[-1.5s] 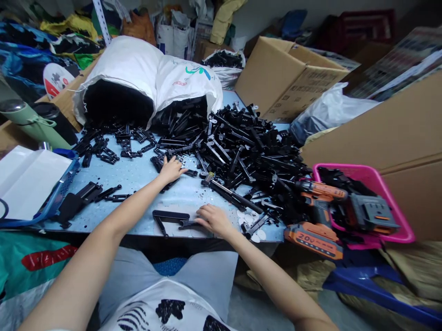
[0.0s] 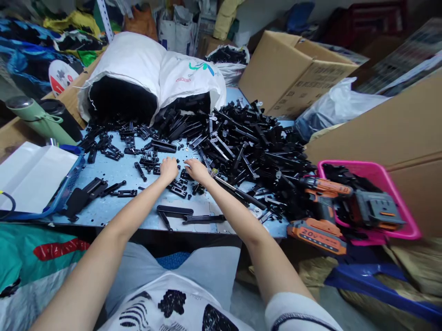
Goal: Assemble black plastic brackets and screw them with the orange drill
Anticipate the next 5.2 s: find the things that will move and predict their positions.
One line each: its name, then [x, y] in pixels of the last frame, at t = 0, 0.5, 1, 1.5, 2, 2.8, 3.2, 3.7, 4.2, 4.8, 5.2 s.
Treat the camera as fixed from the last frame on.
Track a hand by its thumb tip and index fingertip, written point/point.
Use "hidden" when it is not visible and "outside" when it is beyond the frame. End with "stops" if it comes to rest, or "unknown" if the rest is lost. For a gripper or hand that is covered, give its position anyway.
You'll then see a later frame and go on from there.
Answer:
black hinged plastic bracket: [189, 216] [189, 216] [189, 216] [187, 216] [191, 216] [198, 245] [193, 224] [200, 231] [216, 295] [187, 181] [180, 180]
left hand: [177, 166]/[176, 163] [168, 168]/[168, 168] [158, 205]/[158, 202] [161, 213]/[165, 205] [186, 217]/[178, 210] [186, 219]/[178, 230] [188, 210]/[177, 216] [195, 221]/[182, 221] [207, 306]/[215, 265] [184, 177]/[183, 168] [147, 165]/[147, 161]
right hand: [187, 167]/[186, 164] [181, 171]/[181, 168] [192, 192]/[192, 190] [195, 211]/[191, 210] [199, 224]/[209, 217] [209, 226]/[213, 237] [192, 232]/[195, 214] [214, 240]/[225, 231] [201, 249]/[193, 238] [197, 137]/[196, 140] [200, 137]/[195, 134]

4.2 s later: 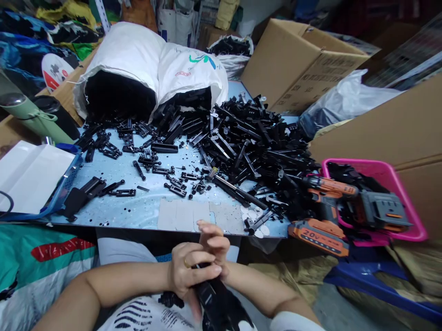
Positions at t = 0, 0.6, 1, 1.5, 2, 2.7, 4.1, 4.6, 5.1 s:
black hinged plastic bracket: [214, 299] [186, 181] [179, 179] stops
wide black plastic bar: hidden hidden hidden hidden [182, 195] [189, 201] [181, 210] [170, 207] [169, 209]
narrow black plastic arm: hidden hidden hidden hidden hidden hidden hidden [204, 238] [209, 227]
short black plastic link: hidden hidden [146, 166] [165, 189] [170, 197] [176, 204] hidden hidden hidden
left hand: [204, 313]/[213, 268] [183, 177]/[182, 167] [145, 163]/[146, 160] [168, 190]/[167, 184] [172, 202]/[172, 190] [177, 208]/[182, 196] [175, 209]/[184, 204] [183, 210]/[186, 203] [192, 228]/[187, 207]
right hand: [199, 253]/[191, 240] [197, 135]/[196, 138] [200, 135]/[195, 131] [185, 144]/[186, 139] [181, 204]/[175, 185] [187, 210]/[183, 190] [205, 158]/[204, 161] [202, 226]/[200, 219] [198, 221]/[202, 215]

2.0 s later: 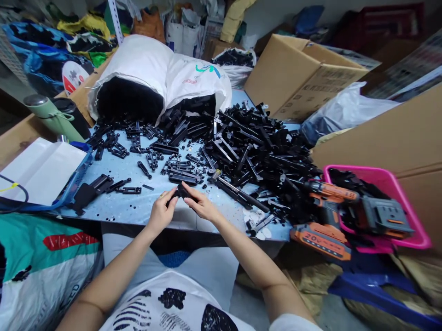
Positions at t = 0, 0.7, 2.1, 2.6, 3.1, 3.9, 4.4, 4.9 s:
wide black plastic bar: [186, 192] [193, 198] [184, 208] [173, 205] [173, 207] [182, 201] stops
narrow black plastic arm: hidden hidden hidden [211, 224] [215, 215] [209, 206] stops
short black plastic link: [175, 194] [181, 200] hidden hidden hidden [174, 212] stops
left hand: [177, 198]/[177, 187] [182, 203]/[187, 193] [179, 207]/[187, 202] [186, 208]/[189, 201] [194, 225]/[190, 205] [165, 161]/[167, 158] [165, 179]/[161, 181] [168, 198]/[162, 200]
right hand: [185, 200]/[181, 183] [192, 206]/[187, 187] [209, 159]/[207, 162] [205, 224]/[202, 217] [201, 219]/[204, 214] [209, 202]/[210, 199] [208, 192]/[206, 188] [202, 198]/[199, 197]

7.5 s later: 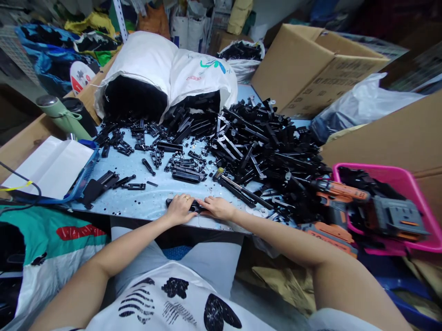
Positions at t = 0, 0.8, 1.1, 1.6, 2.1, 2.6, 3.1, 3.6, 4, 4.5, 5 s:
wide black plastic bar: [184, 204] [184, 206] [186, 219] [215, 277] [184, 186] [177, 179] stops
narrow black plastic arm: [209, 210] [207, 217] [213, 227] [232, 275] [189, 186] hidden hidden hidden hidden hidden hidden
wide black plastic bar: [170, 147] [170, 147] [170, 147] [170, 147] [170, 147] [167, 144] [183, 173] [198, 201] [191, 198] [193, 190] [188, 199]
short black plastic link: [148, 166] [148, 166] [148, 166] [148, 166] [148, 166] [145, 163] [158, 174] [165, 185] [177, 189] [182, 190] [174, 199]
left hand: [196, 213]/[194, 200] [191, 197]/[186, 203] [194, 216]/[184, 214] [204, 284]/[216, 249] [192, 194]/[192, 185] [151, 163]/[146, 165] [162, 174]/[160, 174] [168, 187]/[167, 180] [180, 192]/[182, 182] [182, 194]/[186, 182] [178, 199]/[173, 185]
right hand: [202, 213]/[197, 201] [203, 219]/[213, 213] [212, 233]/[220, 225] [207, 233]/[194, 227] [182, 161]/[180, 159] [169, 147]/[167, 143] [182, 166]/[180, 162] [200, 205]/[199, 194] [189, 187]/[184, 177] [188, 196]/[186, 179] [202, 167]/[202, 158]

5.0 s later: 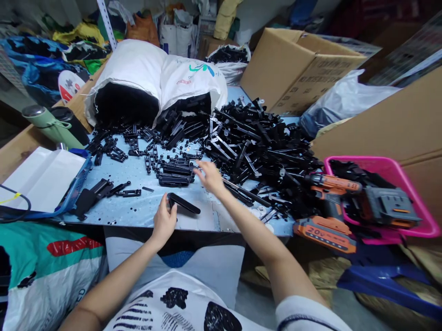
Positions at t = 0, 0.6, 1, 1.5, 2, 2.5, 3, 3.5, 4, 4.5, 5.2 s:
wide black plastic bar: [184, 203] [173, 207] [172, 208] [170, 209] [181, 206] [181, 206] [182, 206] [183, 206] [184, 210] [201, 254] [177, 188]
short black plastic link: [170, 204] hidden hidden hidden [173, 216] [173, 216] [173, 217] [174, 218] hidden hidden hidden
narrow black plastic arm: hidden [199, 208] [203, 216] [206, 213] [208, 214] [205, 214] [205, 214] [205, 214] [208, 214] [219, 256] [184, 188]
left hand: [175, 203]/[168, 190] [182, 208]/[187, 201] [194, 224]/[188, 205] [191, 221]/[186, 209] [176, 153]/[173, 149] [168, 168]/[164, 171] [168, 201]/[161, 206] [167, 203]/[161, 197] [184, 218]/[188, 207] [193, 234]/[189, 237] [183, 178]/[180, 168]
right hand: [197, 169]/[196, 160] [200, 206]/[203, 202] [197, 220]/[203, 216] [197, 217]/[201, 214] [205, 198]/[206, 194] [203, 178]/[200, 176] [201, 203]/[198, 203] [204, 205]/[200, 209] [199, 212]/[195, 207] [225, 242]/[223, 238] [178, 140]/[172, 136]

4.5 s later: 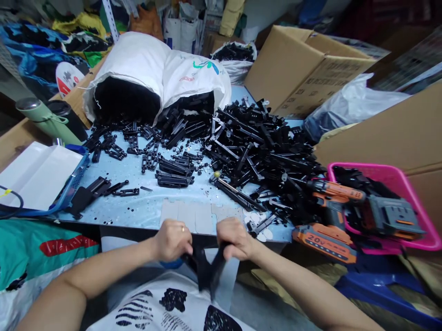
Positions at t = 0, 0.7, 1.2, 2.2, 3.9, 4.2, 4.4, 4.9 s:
wide black plastic bar: [198, 260] [176, 190] [172, 189] stops
narrow black plastic arm: [217, 267] [183, 190] hidden hidden hidden hidden hidden hidden
wide black plastic bar: hidden hidden [185, 132] [202, 209] [183, 204] [184, 205] [183, 204] [183, 209]
short black plastic link: hidden hidden hidden [185, 193] [171, 217] [174, 219] [173, 220] hidden
narrow black plastic arm: hidden hidden hidden hidden hidden hidden [171, 115] [204, 213]
left hand: [190, 240]/[187, 242] [183, 179]/[179, 169] [185, 163]/[186, 161] [184, 198]/[186, 186] [170, 207]/[164, 198] [171, 211]/[168, 200] [172, 209]/[171, 199] [184, 211]/[189, 205]
right hand: [223, 250]/[222, 245] [178, 139]/[172, 135] [190, 134]/[186, 117] [199, 193]/[195, 179] [167, 136]/[169, 134] unknown

